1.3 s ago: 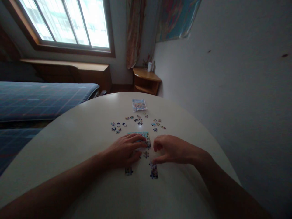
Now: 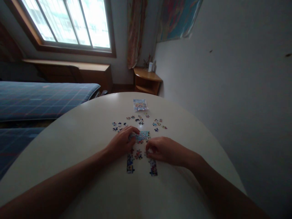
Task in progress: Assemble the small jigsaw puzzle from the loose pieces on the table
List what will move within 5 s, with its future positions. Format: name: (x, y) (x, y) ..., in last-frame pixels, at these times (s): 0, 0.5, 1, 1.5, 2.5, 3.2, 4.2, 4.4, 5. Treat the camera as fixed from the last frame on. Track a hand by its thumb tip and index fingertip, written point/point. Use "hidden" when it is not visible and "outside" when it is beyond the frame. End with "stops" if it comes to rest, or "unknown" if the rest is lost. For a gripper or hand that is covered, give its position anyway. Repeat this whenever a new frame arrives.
reddish cluster of joined jigsaw pieces: (138, 155) (138, 155) (138, 155) (141, 156) (161, 142) hidden hidden hidden hidden
pinkish jigsaw piece: (147, 154) (148, 155) (159, 138) hidden hidden hidden hidden hidden hidden
left hand: (133, 137)/(139, 134) (132, 135)/(138, 132) (131, 134)/(137, 131) (132, 136)/(138, 133) (137, 140)/(143, 137) (135, 137)/(140, 135) (132, 132)/(134, 129) (128, 128)/(130, 124) (127, 124)/(129, 119)
right hand: (149, 156)/(148, 153) (150, 155)/(151, 154) (159, 140)/(157, 139) (141, 160)/(142, 152) (161, 144)/(158, 140) (157, 131)/(157, 130) (156, 127)/(157, 122) stops

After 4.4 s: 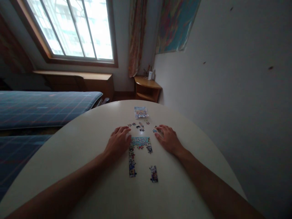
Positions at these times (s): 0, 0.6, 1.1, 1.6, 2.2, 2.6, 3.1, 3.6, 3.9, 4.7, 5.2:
pale jigsaw piece: (134, 124) (134, 124) (135, 124) (135, 125) (131, 132) (130, 130) stops
left hand: (130, 135)/(131, 131) (128, 130)/(131, 126) (135, 125)/(137, 125) (133, 127)/(136, 125) (131, 135)/(134, 133) (123, 140)/(126, 136) (124, 139)/(127, 136) (123, 138)/(127, 133) stops
right hand: (156, 133)/(156, 128) (156, 133)/(156, 128) (155, 133)/(156, 128) (155, 134)/(156, 128) (157, 132)/(156, 131) (158, 132)/(157, 129) (164, 128)/(160, 125) (166, 128)/(161, 126) (168, 131)/(166, 130) (166, 135)/(165, 134) (166, 136)/(165, 135)

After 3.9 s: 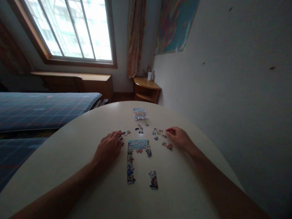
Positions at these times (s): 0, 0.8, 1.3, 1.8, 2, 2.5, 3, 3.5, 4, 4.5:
multicolored jigsaw piece: (161, 131) (161, 131) (161, 131) (161, 131) (161, 131) (163, 132) (159, 132) (141, 146) (137, 150) (141, 149)
left hand: (119, 140)/(123, 134) (119, 141)/(123, 135) (119, 141)/(124, 135) (120, 141)/(124, 135) (119, 141)/(124, 135) (120, 141)/(124, 135) (129, 145)/(134, 140) (137, 150)/(138, 149) stops
right hand: (167, 132)/(166, 131) (166, 137)/(164, 136) (166, 138)/(164, 138) (166, 136)/(164, 135) (163, 134)/(161, 129) (165, 133)/(164, 132) (158, 132)/(158, 131) (141, 148)/(140, 145) (138, 153)/(137, 147) (145, 153)/(141, 147)

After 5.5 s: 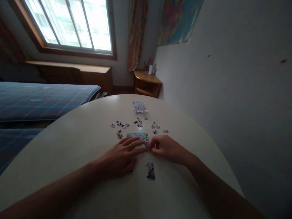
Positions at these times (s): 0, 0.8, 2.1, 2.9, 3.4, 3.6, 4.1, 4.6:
dark multicolored jigsaw piece: (120, 136) (120, 136) (119, 136) (118, 138) (129, 136) (138, 140) (139, 146) (148, 148)
left hand: (134, 159)/(148, 151) (134, 159)/(149, 151) (119, 137)/(120, 137) (116, 139)/(116, 138) (127, 137)/(130, 136) (132, 141)/(135, 139) (137, 146)/(138, 144) (137, 161)/(146, 147)
right hand: (153, 150)/(149, 151) (151, 148)/(147, 146) (146, 151)/(143, 139) (148, 147)/(143, 139) (148, 141)/(143, 138) (144, 143)/(141, 139) (141, 148)/(139, 143) (152, 152)/(149, 148)

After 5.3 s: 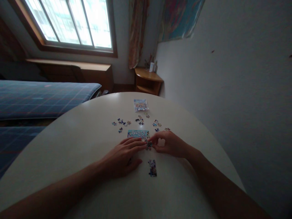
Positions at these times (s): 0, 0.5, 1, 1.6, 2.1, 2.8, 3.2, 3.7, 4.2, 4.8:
dark multicolored jigsaw piece: (149, 144) (148, 139) (144, 145) (143, 147) (142, 147) (144, 148) (146, 150) (149, 151) stops
left hand: (139, 161)/(149, 148) (139, 158)/(150, 151) (140, 147)/(140, 145) (138, 147)/(139, 148) (137, 147)/(138, 148) (140, 149)/(140, 150) (142, 152)/(143, 152) (143, 176)/(153, 172) stops
right hand: (153, 148)/(148, 143) (152, 140)/(148, 137) (147, 147)/(144, 142) (151, 152)/(149, 148) (153, 172)/(153, 161) (146, 152)/(149, 151) (150, 149)/(149, 149) (152, 152)/(149, 151) (151, 153)/(148, 152) (150, 154)/(147, 150)

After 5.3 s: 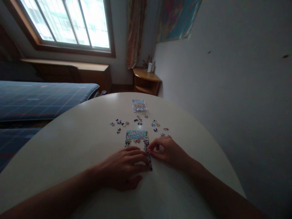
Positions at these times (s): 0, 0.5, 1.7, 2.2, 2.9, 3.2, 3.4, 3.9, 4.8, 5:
left hand: (141, 177)/(152, 172) (140, 177)/(152, 171) (140, 177)/(151, 170) (139, 178)/(152, 171) (134, 164)/(146, 155) (128, 162)/(136, 137) (129, 164)/(137, 137) (128, 163)/(136, 135) (129, 158)/(137, 138) (129, 150)/(134, 133)
right hand: (151, 152)/(149, 151) (151, 152)/(149, 151) (151, 153)/(145, 145) (151, 153)/(145, 145) (149, 151)/(144, 145) (146, 162)/(143, 137) (146, 164)/(142, 139) (147, 164)/(143, 139) (147, 162)/(145, 137) (149, 157)/(146, 135)

